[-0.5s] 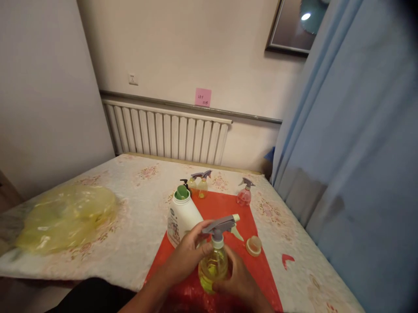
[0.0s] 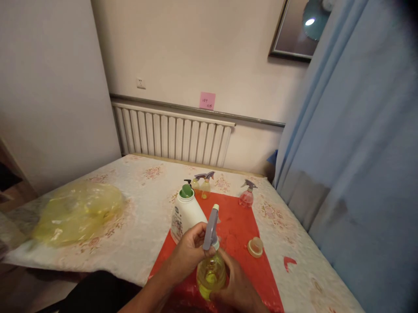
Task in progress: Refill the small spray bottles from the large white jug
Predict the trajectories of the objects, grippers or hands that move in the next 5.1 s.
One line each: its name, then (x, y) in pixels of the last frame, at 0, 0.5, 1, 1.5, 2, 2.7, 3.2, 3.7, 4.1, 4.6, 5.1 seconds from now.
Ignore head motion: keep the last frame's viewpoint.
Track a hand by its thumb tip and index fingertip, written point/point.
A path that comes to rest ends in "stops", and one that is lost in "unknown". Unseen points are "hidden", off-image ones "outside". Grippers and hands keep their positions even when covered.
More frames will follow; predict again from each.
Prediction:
yellow ribbed round bottle: (211, 275) (212, 273) (214, 267) (217, 244) (213, 206) (205, 195) (205, 194) (205, 192) (205, 191) stops
gray spray head with pale yellow trigger: (212, 229) (196, 221) (167, 206) (144, 204) (154, 209) stops
left hand: (221, 250)/(214, 239) (203, 238)/(202, 223) (174, 216)/(177, 205) (144, 209)/(151, 203) (151, 213)/(158, 209) stops
right hand: (211, 294)/(206, 252) (213, 295)/(211, 249) (213, 284)/(211, 247) (215, 259)/(215, 228) (212, 216)/(210, 196) (211, 203)/(203, 185) (212, 201)/(203, 184) (213, 199)/(202, 183) (213, 197)/(203, 182) (214, 195)/(204, 179) (214, 192)/(203, 178)

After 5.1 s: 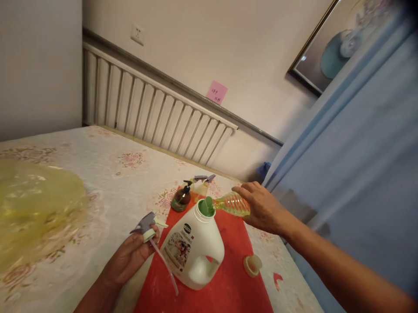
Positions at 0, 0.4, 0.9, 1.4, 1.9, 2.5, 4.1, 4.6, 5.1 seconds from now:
yellow ribbed round bottle: (234, 204) (234, 203) (234, 202) (233, 201) (232, 200) (229, 200) (239, 243) (257, 277) (260, 287)
gray spray head with pale yellow trigger: (147, 225) (147, 225) (147, 225) (148, 225) (148, 225) (147, 225) (160, 224) (236, 216) (251, 228)
left hand: (145, 235)/(151, 225) (145, 234)/(151, 226) (146, 234)/(152, 225) (146, 234)/(153, 226) (146, 234)/(152, 226) (145, 235)/(152, 225) (168, 235)/(167, 226) (248, 228)/(239, 214) (269, 250)/(254, 229)
right hand: (247, 212)/(232, 191) (247, 210)/(232, 189) (250, 208)/(232, 188) (250, 205)/(231, 188) (247, 204)/(229, 186) (245, 201)/(226, 186) (238, 259)/(236, 225) (265, 302)/(254, 256) (265, 312)/(256, 260)

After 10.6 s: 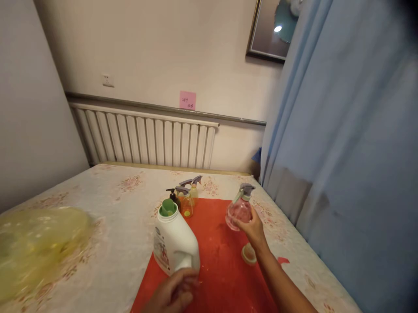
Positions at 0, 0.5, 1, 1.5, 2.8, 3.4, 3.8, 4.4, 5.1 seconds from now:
pink round bottle: (238, 215) (212, 308) (203, 304) (196, 301) (198, 267) (196, 213) (190, 210) (192, 207) (193, 205)
gray spray head with mint green trigger: (245, 191) (205, 273) (151, 264) (116, 252) (97, 242) (106, 245) (102, 244) (107, 244) (106, 244)
right hand: (234, 218)/(244, 203) outside/(209, 260) outside/(204, 267) outside/(201, 266) (203, 282)/(205, 244) (202, 224)/(195, 199) (199, 218)/(188, 196) (201, 215)/(189, 194) (201, 211)/(188, 192)

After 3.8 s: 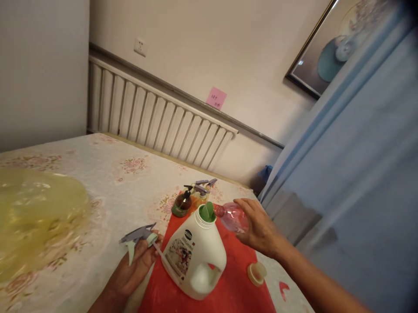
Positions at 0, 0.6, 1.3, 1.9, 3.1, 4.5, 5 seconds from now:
pink round bottle: (233, 217) (234, 215) (236, 213) (236, 212) (235, 209) (233, 206) (231, 205)
right hand: (243, 229)/(233, 202) (247, 227)/(233, 200) (249, 223)/(235, 197) (248, 219)/(235, 195) (251, 217)/(234, 194) (250, 213)/(232, 191) (248, 210)/(230, 190)

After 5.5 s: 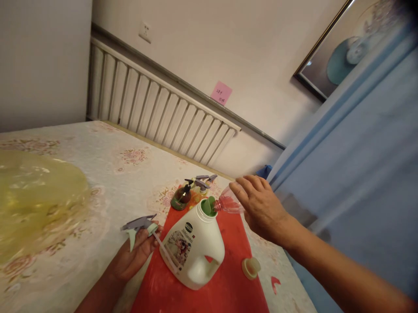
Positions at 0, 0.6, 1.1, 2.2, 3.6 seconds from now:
pink round bottle: (232, 200) (230, 199) (231, 199) (245, 239) (252, 281)
gray spray head with mint green trigger: (140, 226) (139, 226) (126, 245) (192, 217) (246, 259)
left hand: (150, 229)/(155, 223) (150, 229)/(155, 223) (145, 248)/(144, 239) (221, 216)/(207, 203) (263, 267)/(252, 241)
right hand: (249, 205)/(231, 185) (248, 205)/(229, 185) (245, 209)/(230, 187) (250, 254)/(246, 220) (253, 305)/(247, 252)

